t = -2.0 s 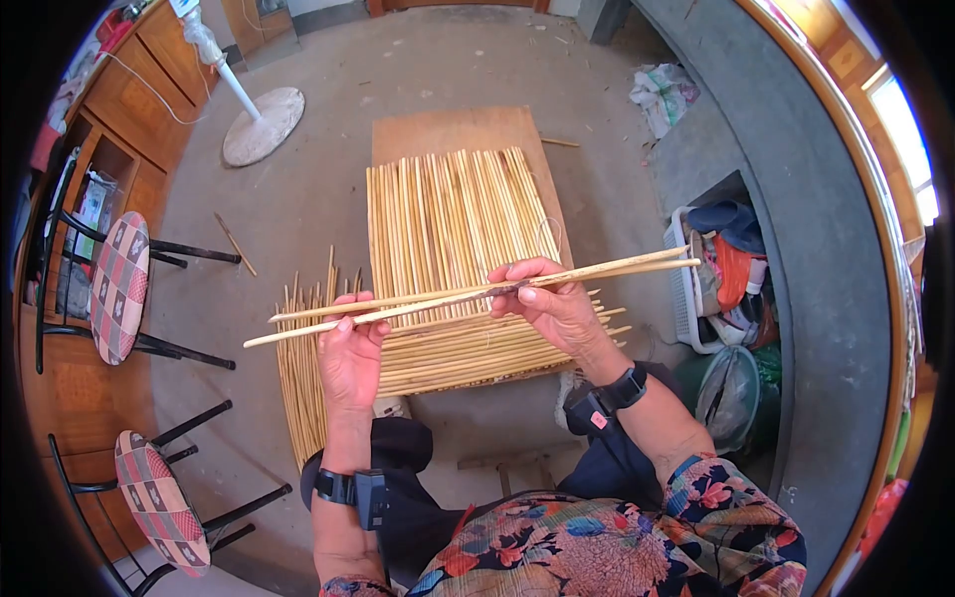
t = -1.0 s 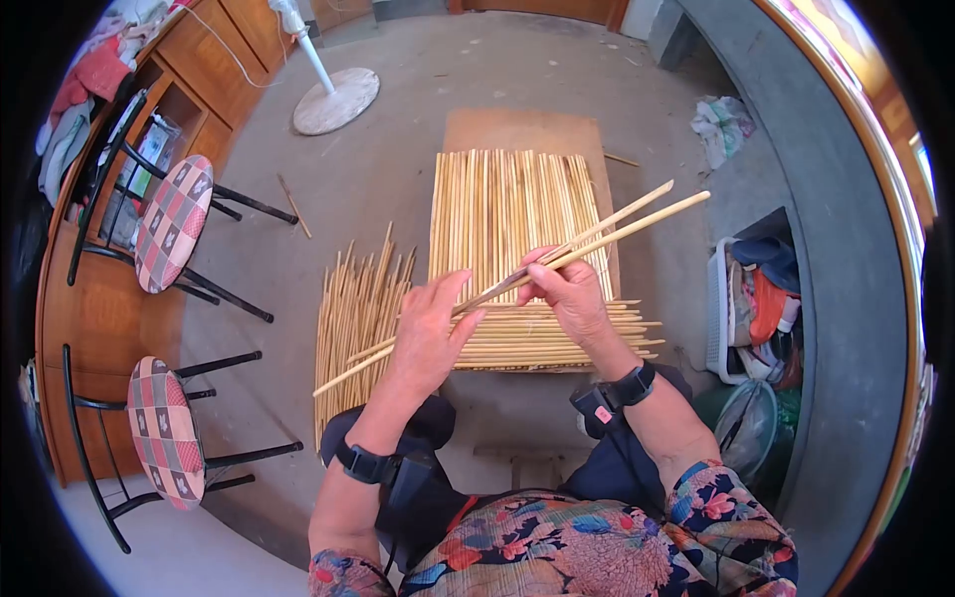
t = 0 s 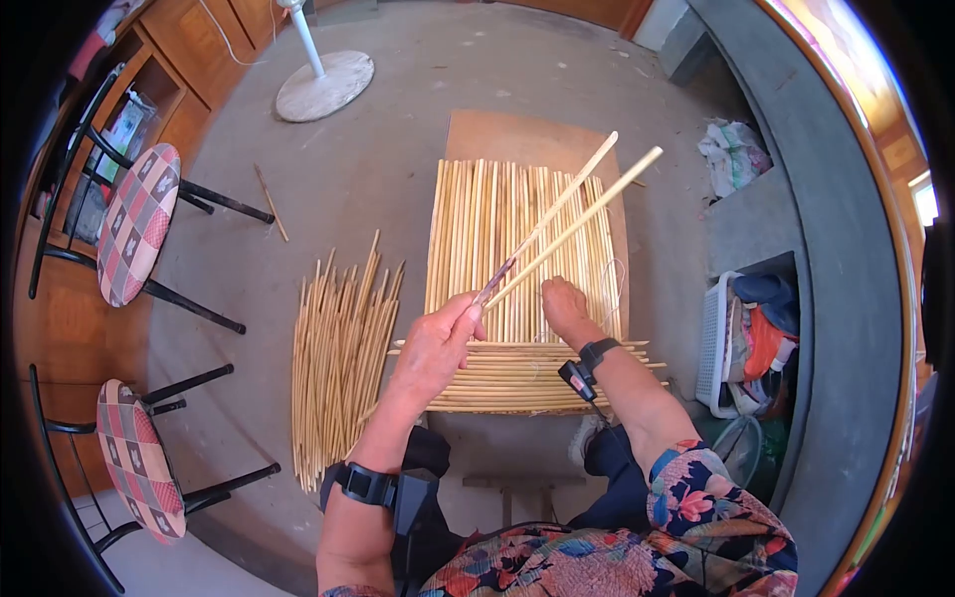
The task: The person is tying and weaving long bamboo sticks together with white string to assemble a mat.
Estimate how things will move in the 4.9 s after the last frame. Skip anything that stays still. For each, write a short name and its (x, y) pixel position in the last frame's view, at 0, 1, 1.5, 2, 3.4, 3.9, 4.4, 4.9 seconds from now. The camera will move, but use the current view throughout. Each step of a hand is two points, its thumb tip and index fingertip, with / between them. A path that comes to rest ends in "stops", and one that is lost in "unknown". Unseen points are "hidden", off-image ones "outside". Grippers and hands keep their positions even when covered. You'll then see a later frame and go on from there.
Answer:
bamboo stick with a dark patch: (488, 288) (514, 309) (511, 311) (510, 312) (509, 321) (511, 329) stops
plain bamboo stick: (522, 273) (538, 322) (536, 323) (529, 322) (541, 322) (540, 333) stops
white string: (594, 281) (588, 302) (587, 297) (581, 301) (580, 319) (579, 306) stops
left hand: (475, 315)/(485, 310) (503, 333)/(508, 310) (501, 334)/(505, 310) (497, 336)/(499, 309) (498, 340)/(503, 341) (501, 347)/(502, 348) (500, 347)/(499, 349) (505, 355)/(501, 354)
right hand: (549, 294)/(549, 294) (547, 323)/(543, 306) (547, 330)/(536, 308) (541, 330)/(530, 315) (550, 350)/(536, 346) (546, 348)/(538, 330) stops

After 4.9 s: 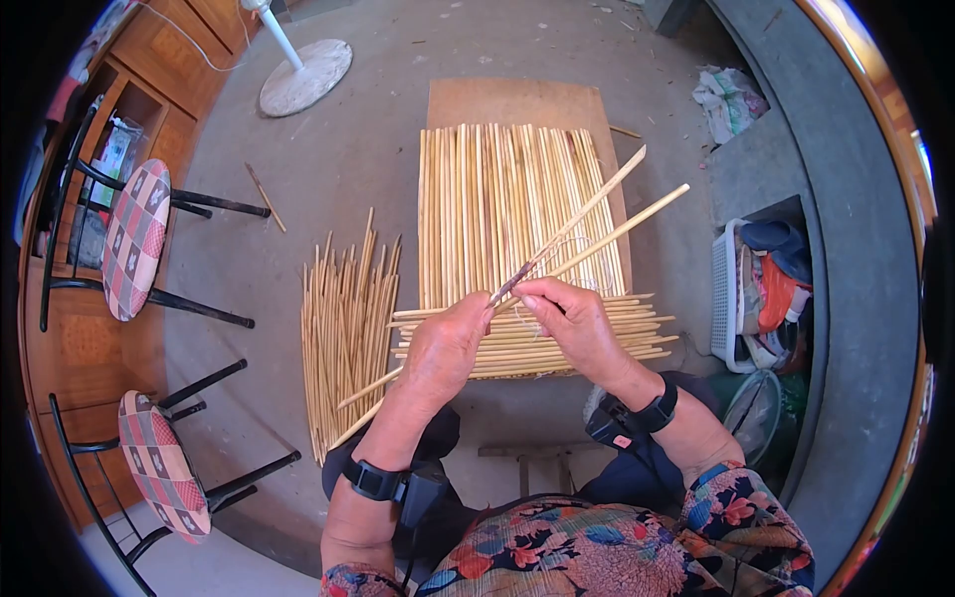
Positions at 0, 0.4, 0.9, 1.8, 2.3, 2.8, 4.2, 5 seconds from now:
bamboo stick with a dark patch: (498, 294) (497, 293) (486, 284) (450, 250) (263, 366) (375, 419) (381, 390) (335, 381)
plain bamboo stick: (522, 293) (517, 293) (512, 289) (473, 241) (273, 356) (383, 400) hidden (355, 370)
white string: (558, 257) (557, 255) (556, 265) (547, 279) (519, 320) (499, 311) (519, 287) (533, 287)
left hand: (489, 315)/(486, 314) (482, 314)/(481, 311) (476, 308)/(477, 284) (446, 290)/(443, 271) (275, 379)/(271, 365) (380, 411)/(380, 410) (382, 383)/(381, 382) (354, 388)/(360, 383)
right hand: (529, 302)/(520, 293) (532, 297)/(523, 284) (534, 308)/(526, 307) (547, 302)/(540, 306) (551, 302)/(545, 301) (532, 316)/(529, 317) (545, 279)/(543, 278) (554, 270)/(554, 270)

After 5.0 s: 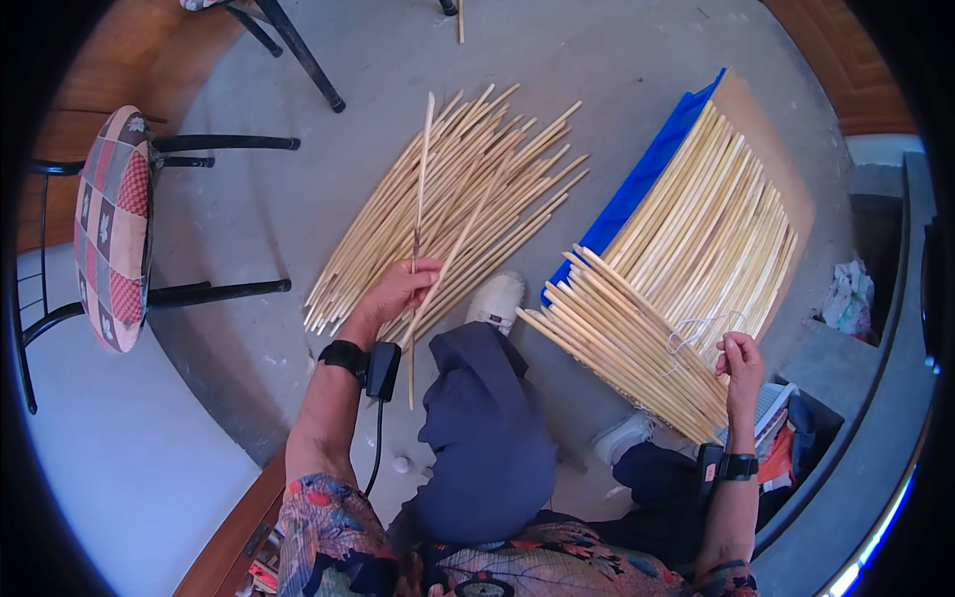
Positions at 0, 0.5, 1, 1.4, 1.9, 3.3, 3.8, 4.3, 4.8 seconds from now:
bamboo stick with a dark patch: (416, 251) (379, 188) (690, 287) (760, 392) (796, 320) (789, 343) (796, 344) (536, 162) (303, 263)
plain bamboo stick: (452, 257) (428, 189) (756, 294) (790, 405) (814, 345) (798, 372) (805, 378) (669, 284) (680, 314)
white string: (698, 331) (685, 329) (731, 368) (790, 428) (791, 393) (782, 404) (785, 412) (756, 379) (729, 352)
left hand: (437, 277)/(444, 272) (425, 230)/(434, 214) (684, 357)/(678, 329) (752, 406)/(770, 390) (760, 414)/(786, 380) (768, 277)/(766, 264) (779, 283)/(787, 262) (213, 299)/(246, 268) (262, 305)/(271, 298)
right hand: (730, 339)/(726, 337) (715, 309)/(715, 308) (739, 331)/(742, 310) (794, 433)/(813, 395) (832, 399)/(831, 388) (822, 406)/(825, 393) (824, 418)/(831, 400) (797, 370)/(789, 337) (773, 369)/(764, 350)

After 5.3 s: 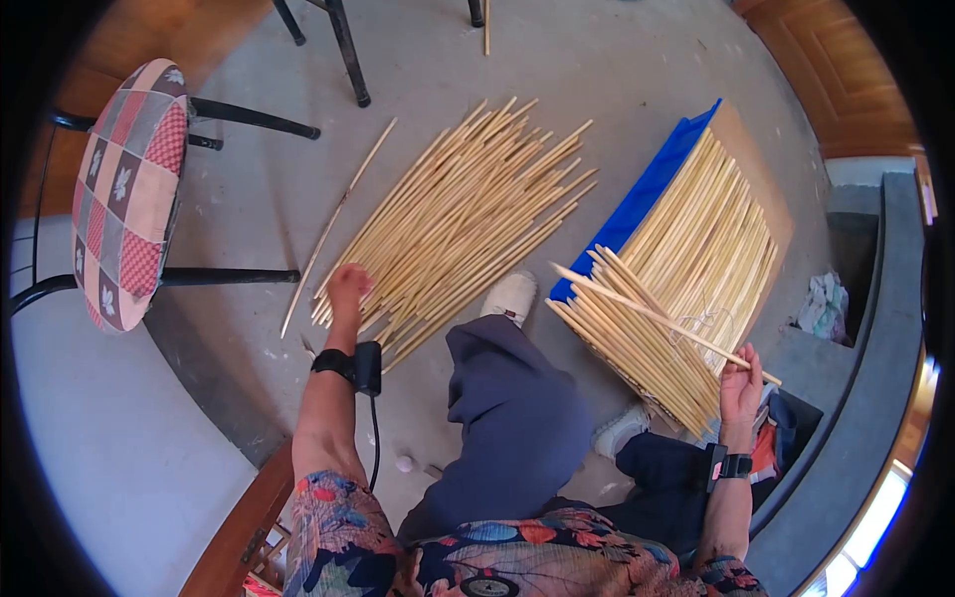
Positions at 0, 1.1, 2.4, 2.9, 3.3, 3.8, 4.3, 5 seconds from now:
plain bamboo stick: (668, 324) (655, 360) (774, 343) (769, 323) (777, 370) (762, 349) (776, 368) (783, 367)
plain bamboo stick: hidden (530, 214) (784, 342) (775, 322) (780, 362) (766, 351) (785, 373) (790, 369)
white string: (704, 325) (738, 350) (760, 376) (786, 386) (805, 394) (774, 379) (764, 382) (774, 393)
left hand: (360, 271)/(362, 268) (466, 262)/(464, 255) (795, 342)/(799, 336) (773, 300)/(773, 297) (775, 338)/(774, 336) (771, 349)/(773, 340) (774, 345)/(776, 331) (763, 299)/(760, 295)
right hand: (755, 357)/(748, 345) (778, 349)/(764, 332) (810, 392)/(808, 384) (799, 382)/(793, 365) (777, 398)/(788, 381) (811, 391)/(817, 386) (794, 389)/(793, 378) (805, 399)/(803, 383)

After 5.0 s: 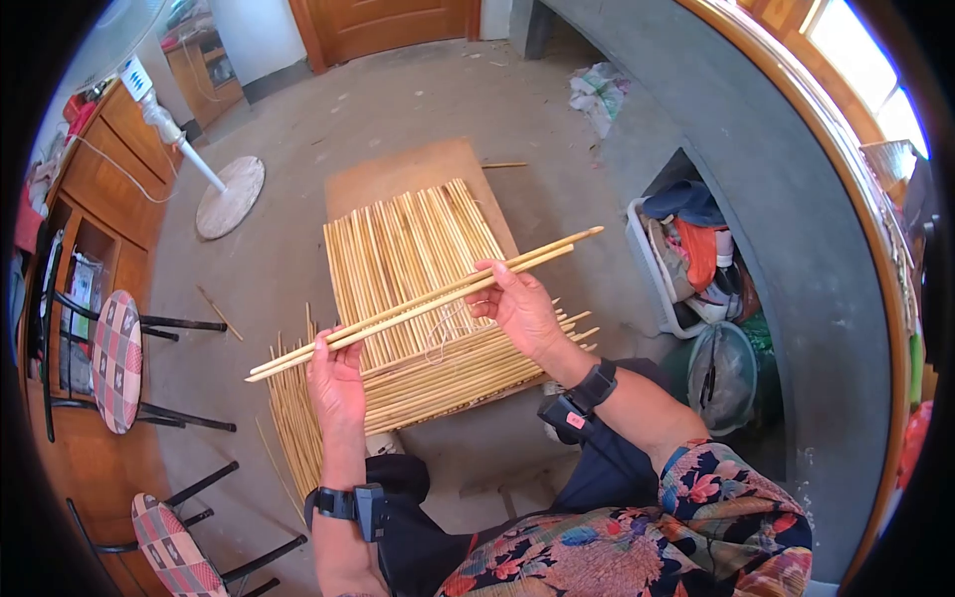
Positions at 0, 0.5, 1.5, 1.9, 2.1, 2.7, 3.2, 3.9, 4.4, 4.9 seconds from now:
plain bamboo stick: (418, 310) (411, 311) (399, 326) (426, 319) (423, 324) (419, 336) (389, 349) (405, 326) (426, 316) (403, 324)
plain bamboo stick: (433, 296) (425, 295) (403, 317) (433, 308) (429, 313) (423, 328) (390, 340) (411, 317) (432, 306) (406, 315)
left hand: (318, 341)/(328, 332) (322, 341)/(330, 329) (340, 333)/(351, 328) (341, 336)/(349, 331) (360, 334)/(368, 324) (382, 333)/(392, 329) (350, 333)/(357, 315) (331, 334)/(336, 325) (335, 335)/(344, 326) (352, 333)/(359, 321)
right hand: (499, 265)/(480, 263) (506, 259)/(487, 262) (509, 278)/(493, 281) (509, 280)/(493, 281) (509, 285)/(495, 286) (466, 335)/(451, 315) (463, 362)/(458, 380) (463, 356)/(459, 341) (502, 280)/(486, 280) (516, 277)/(505, 279)

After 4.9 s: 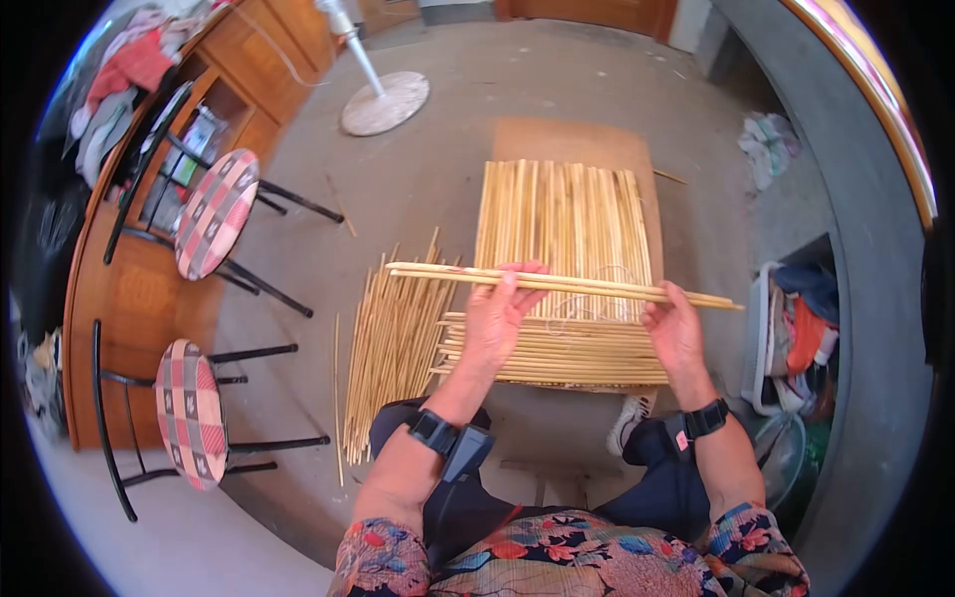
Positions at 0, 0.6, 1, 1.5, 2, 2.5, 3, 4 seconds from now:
plain bamboo stick: (561, 287) (560, 284) (576, 285) (570, 285) (562, 318) (566, 315) (574, 315) (595, 318)
plain bamboo stick: (567, 279) (564, 277) (581, 278) (578, 279) (568, 314) (573, 311) (577, 309) (599, 311)
white string: (585, 303) (580, 306) (593, 301) (602, 300) (618, 291) (612, 296) (592, 289) (587, 298)
left hand: (512, 275)/(522, 266) (498, 272)/(513, 267) (500, 272)/(507, 266) (497, 270)/(504, 267) (529, 303)/(540, 295) (520, 299)/(532, 291) (522, 293)/(539, 288) (571, 396)/(565, 398)
right hand: (673, 288)/(662, 286) (678, 286)/(668, 282) (683, 284)/(673, 282) (666, 287)/(641, 301) (621, 318)/(604, 312) (613, 336)/(597, 328) (597, 330)/(597, 306) (610, 327)/(609, 312)

